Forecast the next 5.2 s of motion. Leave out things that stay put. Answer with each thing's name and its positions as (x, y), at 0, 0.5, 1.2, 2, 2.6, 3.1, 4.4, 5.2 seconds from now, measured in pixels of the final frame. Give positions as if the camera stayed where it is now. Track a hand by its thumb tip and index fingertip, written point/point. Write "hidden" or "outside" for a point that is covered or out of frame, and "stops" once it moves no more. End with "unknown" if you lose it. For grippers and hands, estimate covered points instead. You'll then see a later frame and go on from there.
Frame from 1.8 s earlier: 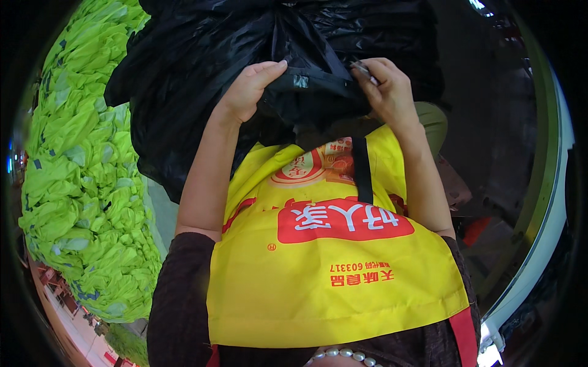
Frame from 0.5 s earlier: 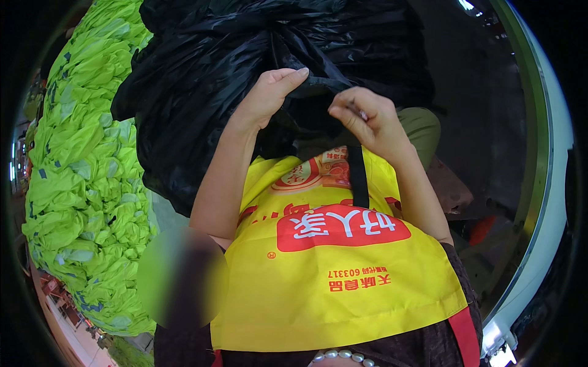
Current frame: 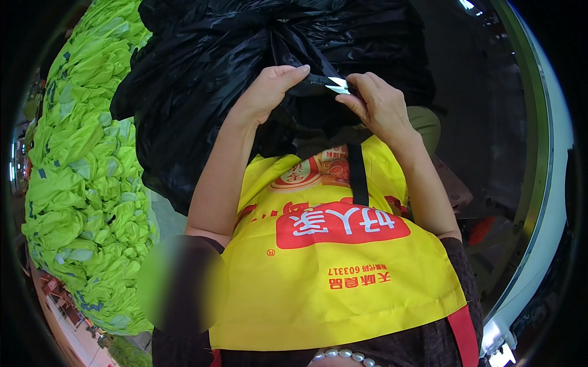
small metal thread snips: (339, 86) (328, 83) (360, 79) (344, 94) (428, 117) (430, 128) hidden (354, 134)
black waterproof garment: (308, 94) (308, 94) (312, 93) (197, 98) hidden hidden hidden hidden
black waterproof garment: hidden hidden hidden hidden (239, 51) (227, 54) (327, 98) (312, 109)
left hand: (308, 68)/(311, 83) (312, 67)/(315, 80) (301, 74)/(303, 76) (145, 107)/(146, 104) (231, 86)/(232, 66) (219, 69)/(208, 76) (286, 94)/(276, 107) (289, 132)/(303, 128)
right hand: (340, 97)/(352, 83) (332, 92)/(343, 81) (348, 69)/(349, 66) (324, 95)/(332, 90) (419, 111)/(422, 114) (423, 121)/(426, 123) (432, 116)/(424, 112) (333, 151)/(336, 144)

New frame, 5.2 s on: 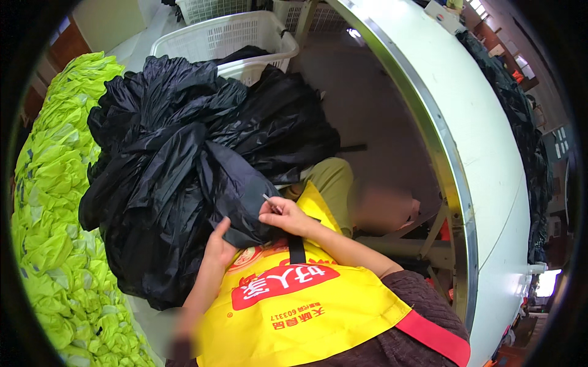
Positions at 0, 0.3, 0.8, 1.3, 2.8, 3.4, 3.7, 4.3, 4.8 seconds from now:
small metal thread snips: (273, 205) (267, 230) (275, 212) (268, 237) (259, 219) (271, 185) (249, 225) (253, 212) (268, 182)
black waterproof garment: (239, 197) (234, 206) (217, 211) (217, 232) (239, 214) (190, 228) (219, 219) (235, 214) (239, 217)
left hand: (228, 220)/(239, 214) (222, 223)/(230, 207) (185, 220)/(196, 212) (183, 238)/(196, 236) (238, 213)/(245, 215) (155, 233)/(163, 230) (205, 215)/(216, 216) (225, 205)/(237, 209) (230, 214)/(237, 215)
right hand: (262, 223)/(263, 217) (264, 248)/(257, 216) (264, 232)/(257, 215) (261, 254)/(259, 241) (254, 217)/(252, 210) (263, 197)/(259, 199) (251, 237)/(247, 222) (249, 223)/(261, 213) (263, 196)/(265, 206)

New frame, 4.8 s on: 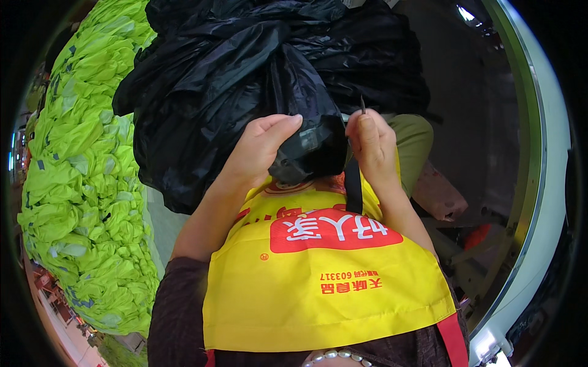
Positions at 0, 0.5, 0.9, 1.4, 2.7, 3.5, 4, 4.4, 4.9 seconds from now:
small metal thread snips: (363, 106) (401, 112) (433, 124) (433, 130) hidden (355, 94) (336, 117) (369, 124) (326, 125)
black waterproof garment: (311, 133) (197, 136) hidden hidden hidden hidden hidden hidden hidden
black waterproof garment: hidden hidden hidden (369, 34) (281, 107) (295, 126) (299, 110) (301, 106) (288, 109)
left hand: (300, 126)/(307, 130) (171, 163)/(171, 164) (228, 128)/(219, 128) (364, 50)/(360, 36) (211, 104)/(239, 107) (274, 122)/(258, 126) (275, 87)/(278, 83) (251, 125)/(252, 116) (249, 124)/(253, 110)
right hand: (351, 119)/(346, 133) (389, 112)/(387, 110) (429, 116)/(424, 116) (426, 124)/(420, 122) unknown

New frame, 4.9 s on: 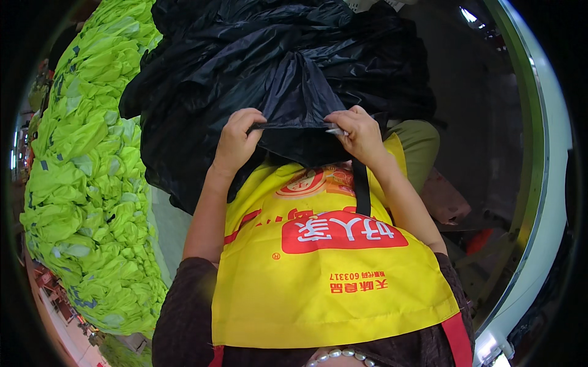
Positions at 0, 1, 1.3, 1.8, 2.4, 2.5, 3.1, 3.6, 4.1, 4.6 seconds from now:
small metal thread snips: (336, 131) (345, 101) (318, 110) (382, 122) (424, 141) (425, 140) (428, 138) (437, 125) (432, 139) (406, 168)
black waterproof garment: (299, 115) (309, 115) (306, 114) (267, 122) hidden hidden hidden hidden hidden hidden
black waterproof garment: hidden hidden hidden hidden (345, 53) (339, 50) (339, 60) (375, 50) (366, 93) (355, 123)
left hand: (259, 130)/(264, 116) (304, 92)/(308, 101) (302, 99)/(303, 110) (267, 153)/(264, 151) (328, 68)/(326, 64) (322, 62)/(321, 54) (310, 100)/(292, 90) (333, 75)/(348, 66) (327, 130)/(332, 110) (337, 95)/(341, 99)
right hand: (337, 131)/(330, 118) (331, 103)/(336, 88) (311, 110)/(316, 105) (368, 116)/(368, 120) (419, 131)/(420, 134) (420, 132)/(421, 134) (422, 129)/(423, 133) (428, 119)/(421, 119) (412, 127)/(410, 123) (380, 169)/(382, 169)

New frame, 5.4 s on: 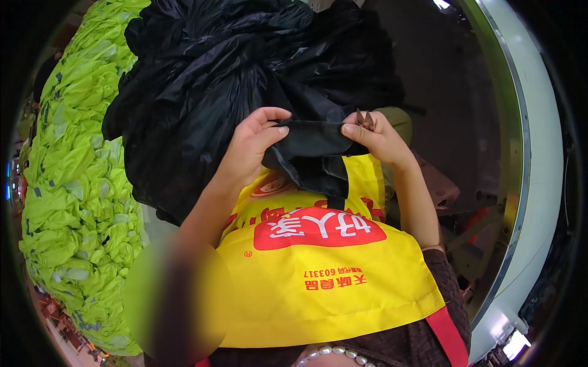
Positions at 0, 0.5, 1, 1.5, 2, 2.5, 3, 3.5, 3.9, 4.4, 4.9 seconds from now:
small metal thread snips: (365, 121) (379, 114) (347, 138) (365, 112) (367, 122) (342, 147) (381, 121) (344, 149) (355, 188) (350, 146) (340, 147)
black waterproof garment: (311, 147) (313, 139) (306, 148) (305, 155) (314, 158) (311, 162) (317, 158) (314, 163) (319, 162) stops
left hand: (285, 128)/(287, 120) (271, 132)/(280, 123) (294, 99)/(298, 93) (259, 135)/(268, 126) (314, 141)/(320, 139) (315, 132)/(321, 134) (313, 132)/(319, 135) (317, 136)/(323, 138) stops
right hand: (344, 130)/(342, 134) (363, 114)/(363, 107) (337, 146)/(337, 126) (347, 125)/(341, 121) (348, 132)/(342, 131) (333, 150)/(337, 133) (347, 136)/(350, 129) (339, 145)/(341, 139) (348, 191)/(340, 179) (356, 157)/(354, 136) (348, 157)/(342, 136)

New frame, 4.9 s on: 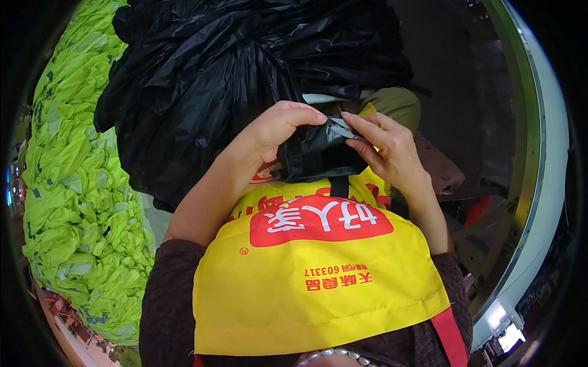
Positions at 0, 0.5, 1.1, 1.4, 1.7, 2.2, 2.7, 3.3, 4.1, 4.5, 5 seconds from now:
small metal thread snips: (345, 130) (343, 128) (348, 126) (389, 104) (365, 150) (360, 88) (301, 146) (351, 121) (369, 124) (349, 105) (349, 90)
black waterproof garment: (322, 150) (322, 150) (319, 150) (326, 149) (309, 158) (236, 111) (216, 111) hidden hidden hidden hidden
black waterproof garment: hidden hidden hidden hidden hidden (329, 73) (309, 105) (283, 145) (293, 124) (290, 127) (290, 130)
left hand: (320, 117)/(325, 119) (320, 118)/(327, 120) (317, 119)/(323, 120) (323, 125)/(328, 125) (296, 146)/(293, 143) (245, 152)/(247, 147) (277, 138)/(277, 121) (249, 168)/(252, 152) (282, 89)/(283, 78) (243, 92)/(250, 95) (247, 109)/(246, 86)
right hand: (354, 142)/(348, 118) (350, 137)/(344, 123) (352, 133)/(346, 119) (357, 117)/(359, 98) (341, 167)/(345, 154) (356, 89)/(359, 88) (300, 145)/(300, 135) (346, 128)/(350, 112) (346, 113)/(345, 100) (329, 116)/(327, 111) (334, 98)/(331, 98)

